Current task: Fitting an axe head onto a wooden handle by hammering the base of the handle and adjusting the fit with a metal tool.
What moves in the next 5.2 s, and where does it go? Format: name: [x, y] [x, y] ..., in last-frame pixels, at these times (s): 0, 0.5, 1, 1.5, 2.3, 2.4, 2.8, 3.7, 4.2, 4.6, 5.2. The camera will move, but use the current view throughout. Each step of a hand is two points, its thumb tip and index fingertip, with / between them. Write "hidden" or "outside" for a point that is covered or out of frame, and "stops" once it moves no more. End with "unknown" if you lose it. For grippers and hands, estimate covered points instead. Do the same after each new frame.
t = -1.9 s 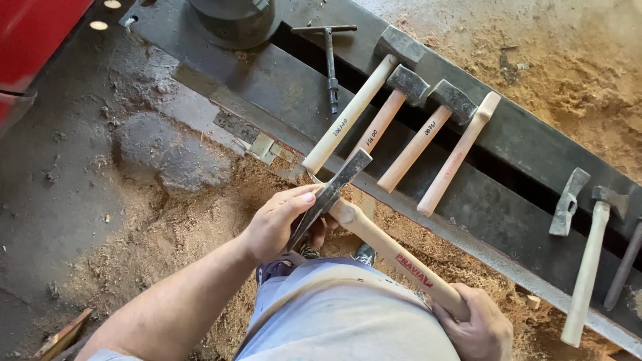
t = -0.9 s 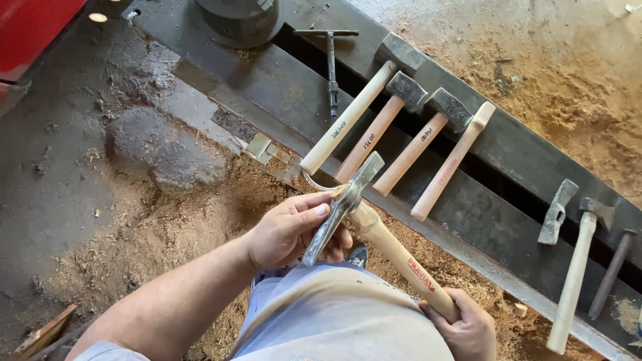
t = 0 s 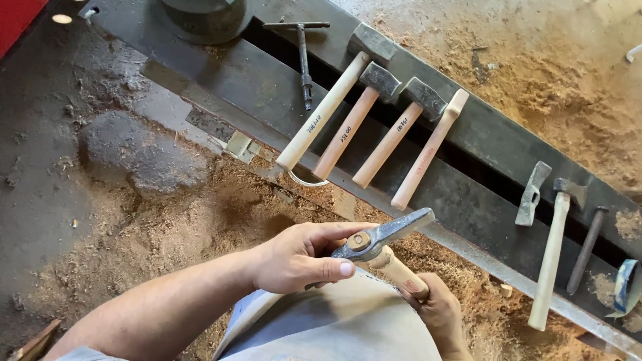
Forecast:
axe head on wooden handle with red lettering: [393, 269] [411, 275] [434, 280] [431, 281] [419, 274] [418, 271] [408, 257] [394, 245] [435, 251] [445, 253] [476, 251]
left hand: [350, 270]/[379, 231] [388, 303]/[418, 253] [415, 326]/[450, 295] [415, 326]/[446, 295] [410, 321]/[439, 289] [412, 317]/[438, 285] [394, 274]/[414, 243] [334, 212]/[331, 211] [342, 235]/[342, 233] [332, 245]/[326, 248] [358, 246]/[370, 248]
right hand: [404, 295]/[412, 282] [396, 276]/[404, 271] [407, 249]/[416, 258] [404, 248]/[412, 254] [388, 247]/[396, 248] [386, 249]/[394, 251] [382, 264]/[389, 265] [457, 302]/[460, 289] [620, 331]/[594, 307] outside/[636, 292] [616, 319]/[606, 261]

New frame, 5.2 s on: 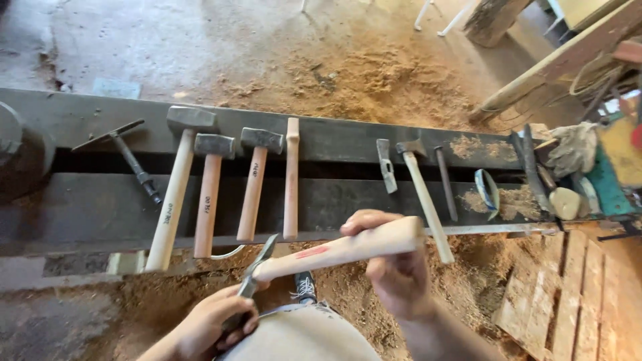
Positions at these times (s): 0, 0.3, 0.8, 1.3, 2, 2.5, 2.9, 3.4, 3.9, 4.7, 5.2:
axe head on wooden handle with red lettering: [321, 254] [370, 198] [371, 133] [369, 131] [364, 133] [366, 137] [370, 136] [375, 137] stops
short club hammer with wooden handle: [255, 180] [255, 180] [255, 180] [255, 180] [257, 180] [263, 167] [288, 195] [332, 152] [377, 135] outside [333, 109]
left hand: [249, 302]/[266, 295] [310, 258]/[317, 250] [285, 245]/[281, 235] [275, 230]/[268, 220] [263, 227]/[244, 204] [270, 209]/[257, 197] [294, 258]/[292, 245] [348, 216]/[343, 225] [401, 187]/[393, 191] [396, 55]/[376, 66] [364, 198]/[351, 202]
right hand: [374, 267]/[364, 224] [406, 168]/[419, 169] [370, 112]/[372, 118] [367, 106]/[370, 112] [359, 111]/[363, 122] [353, 115]/[360, 123] [356, 118]/[366, 127] [355, 119]/[376, 130] [358, 119]/[371, 125] [360, 120]/[373, 130] [359, 126]/[371, 133]

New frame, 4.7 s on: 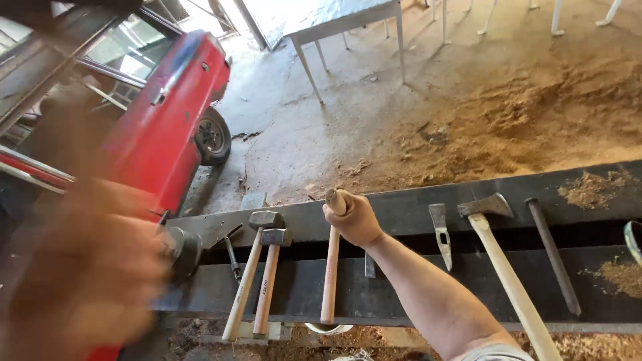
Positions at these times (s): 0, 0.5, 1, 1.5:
short club hammer with wooden handle: [75, 130] [234, 222] [257, 218] [259, 215]
left hand: [134, 220]/[137, 225] [248, 293]/[234, 297] [259, 284]/[247, 295] [252, 282]/[243, 282]

